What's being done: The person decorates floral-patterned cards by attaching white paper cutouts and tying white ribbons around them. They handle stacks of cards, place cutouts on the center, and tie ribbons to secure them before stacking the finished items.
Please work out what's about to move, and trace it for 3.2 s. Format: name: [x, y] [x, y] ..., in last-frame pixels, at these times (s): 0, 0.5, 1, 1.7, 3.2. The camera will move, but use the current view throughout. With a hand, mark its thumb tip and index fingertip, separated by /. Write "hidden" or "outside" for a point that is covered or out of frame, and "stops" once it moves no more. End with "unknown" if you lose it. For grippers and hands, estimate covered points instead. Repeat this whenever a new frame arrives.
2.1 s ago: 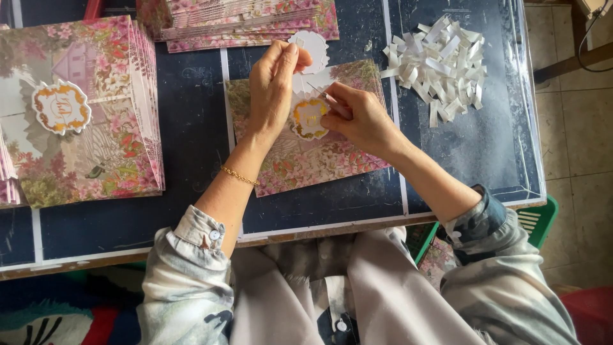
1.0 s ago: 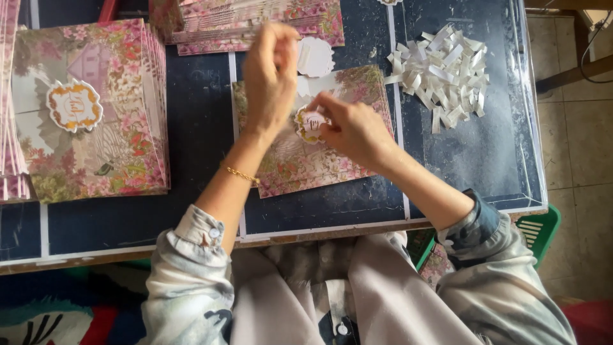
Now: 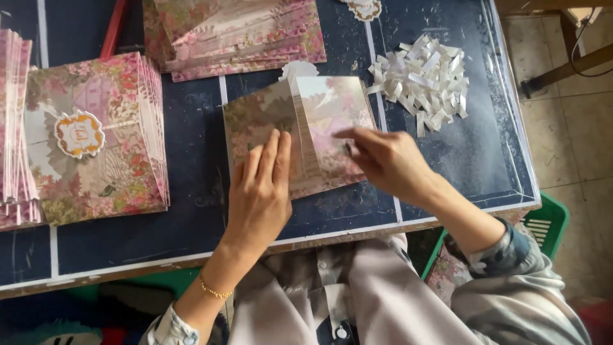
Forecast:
small craft knife: [351, 149] [311, 49] [351, 47] [372, 26] [369, 82]
white and gold paper cutout: [299, 74] [298, 81] [320, 65] [316, 75] [331, 103]
white and gold paper cutout: hidden hidden hidden [340, 43] [353, 28]
left hand: [285, 170]/[288, 136] [319, 126]/[312, 136] [316, 90]/[308, 96] [306, 89]/[304, 103] [280, 75]/[295, 93]
right hand: [349, 160]/[334, 154] [302, 79]/[316, 62] [328, 65]/[343, 74] [344, 42]/[356, 41] [347, 101]/[362, 105]

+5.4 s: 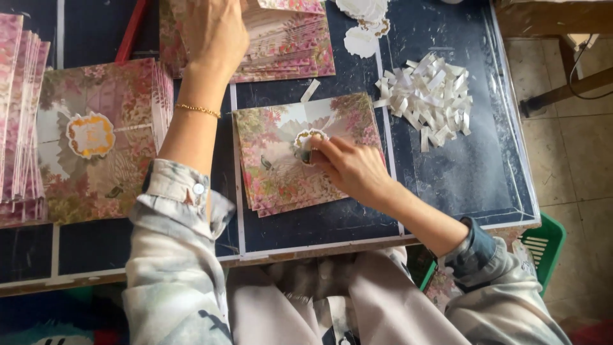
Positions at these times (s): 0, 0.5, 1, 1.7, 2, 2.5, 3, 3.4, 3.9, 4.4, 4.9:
small craft knife: [310, 157] [332, 223] [351, 127] [369, 31] [378, 29] [333, 96] [420, 78] [380, 97] [332, 121] stops
floral gatefold card: [251, 11] [307, 129] [310, 153] stops
white and gold paper cutout: [361, 41] [361, 41] [361, 41] [357, 47] [356, 55] [319, 85] [325, 92] [329, 102] [312, 144] stops
left hand: [223, 14]/[237, 0] [284, 162]/[297, 128] [335, 139]/[325, 137] [337, 116]/[323, 131] [333, 108]/[322, 119] [314, 92]/[315, 109] [315, 93]/[325, 108] [297, 80]/[324, 112] [281, 74]/[302, 84] [282, 76]/[302, 84] [289, 74]/[300, 80]
right hand: [314, 156]/[310, 143] [343, 213]/[342, 212] [369, 64]/[375, 74] [354, 59]/[375, 34] [360, 54]/[377, 35] [338, 104]/[326, 80] [402, 81]/[416, 95] [353, 98]/[352, 105] [325, 141]/[352, 137] [323, 140]/[341, 138] [330, 140]/[332, 133]

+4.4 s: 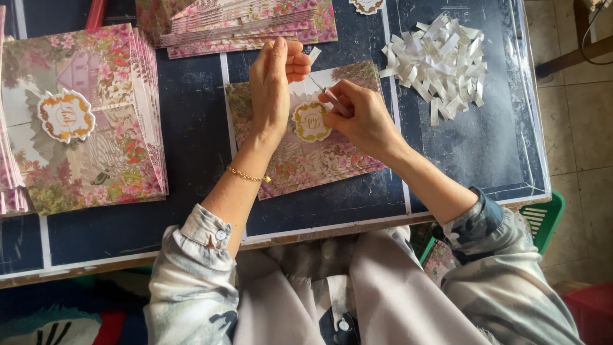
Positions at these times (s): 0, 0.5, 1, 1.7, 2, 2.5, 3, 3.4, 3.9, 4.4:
small craft knife: [330, 97] [331, 94] [315, 143] [350, 119] [360, 66] outside outside outside [367, 8] [362, 51]
floral gatefold card: hidden hidden outside [311, 122] [314, 129] stops
white and gold paper cutout: [366, 4] [366, 4] [366, 4] [366, 4] [362, 1] [357, 7] [354, 14] [354, 16] [358, 36] [325, 63]
left hand: [278, 42]/[302, 52] [287, 40]/[299, 47] outside [318, 180]/[315, 133] [342, 109]/[326, 115] [328, 88]/[323, 114] [338, 87]/[324, 111] [340, 85]/[325, 109] [335, 86]/[324, 111] [306, 53]/[322, 93]
right hand: [325, 116]/[346, 113] [333, 116]/[336, 108] [314, 142]/[313, 120] [355, 126]/[352, 118] [364, 5]/[387, 7] [360, 19]/outside [356, 24]/outside [355, 28]/outside [354, 40]/[376, 17] [342, 62]/[364, 63]

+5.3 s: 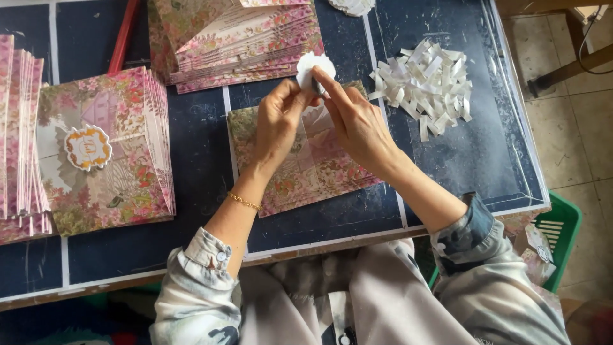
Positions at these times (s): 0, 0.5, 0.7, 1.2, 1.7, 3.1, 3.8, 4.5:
small craft knife: [319, 86] [311, 107] [308, 117] [330, 111] [328, 117] [309, 171] [352, 119] [358, 19]
floral gatefold card: [230, 10] [230, 10] hidden hidden hidden [266, 35] [311, 147] [307, 148]
white and gold paper cutout: [315, 73] [317, 79] [314, 92] [308, 139] [306, 139] [307, 143] hidden hidden
left hand: [313, 91]/[315, 102] [313, 96]/[322, 97] [311, 107]/[300, 119] [289, 121]/[287, 92] [290, 121]/[288, 96] [239, 48]/[250, 6] [323, 181]/[312, 164] [323, 112]/[323, 111]
right hand: [329, 102]/[317, 70] [357, 81]/[370, 75] [317, 107]/[324, 106] [322, 132]/[349, 125] [319, 132]/[343, 128] [311, 162]/[310, 149] [349, 122]/[358, 124] [347, 28]/[374, 30]

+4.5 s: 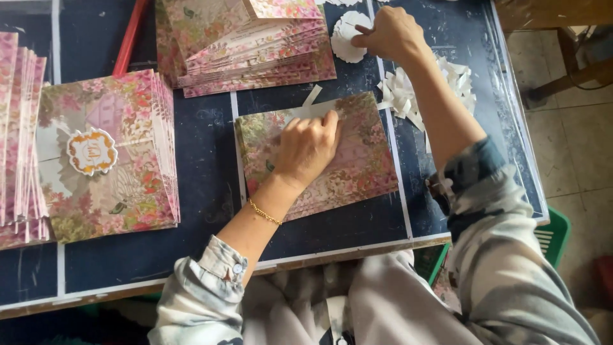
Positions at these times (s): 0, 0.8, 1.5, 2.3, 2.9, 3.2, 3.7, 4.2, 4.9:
small craft knife: [365, 31] [374, 63] [357, 92] [338, 126] [335, 129] [337, 126] [329, 126] [322, 175] [361, 151]
floral gatefold card: [241, 16] [241, 16] [241, 16] hidden hidden hidden hidden [250, 20] [317, 151]
white and gold paper cutout: [351, 38] [341, 93] [335, 96] [320, 147] [319, 147] [320, 147] [317, 148] [323, 149] hidden
left hand: [331, 122]/[331, 120] [331, 107]/[325, 120] [326, 108]/[327, 129] [289, 122]/[299, 99] [306, 144]/[305, 105] [305, 144]/[304, 104] [308, 149]/[307, 105] [224, 24]/[234, 13] [340, 217]/[330, 169]
right hand: [354, 39]/[381, 42] [353, 80]/[367, 81] [417, 76]/[425, 75] [332, 143]/[358, 141] [332, 143]/[344, 141] [333, 140]/[357, 139] [333, 148]/[328, 124] [323, 173]/[327, 158] [359, 153]/[363, 156]

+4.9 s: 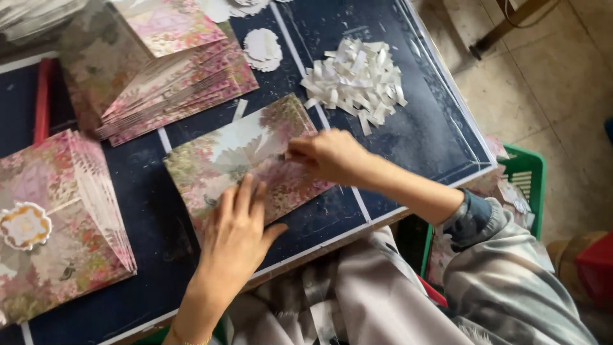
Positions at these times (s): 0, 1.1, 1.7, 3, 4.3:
small craft knife: [292, 156] [257, 23] [230, 85] [274, 119] [256, 144]
white and gold paper cutout: [262, 48] [257, 48] [231, 110] [256, 128] [243, 171]
left hand: [285, 226]/[263, 183] [261, 137]/[252, 155] [223, 120]/[226, 127] [226, 124]/[241, 130] [223, 158]/[211, 136]
right hand: [290, 158]/[296, 160] [257, 47]/[264, 28] [234, 93]/[222, 70] [275, 123]/[279, 123] [252, 166]/[255, 154]

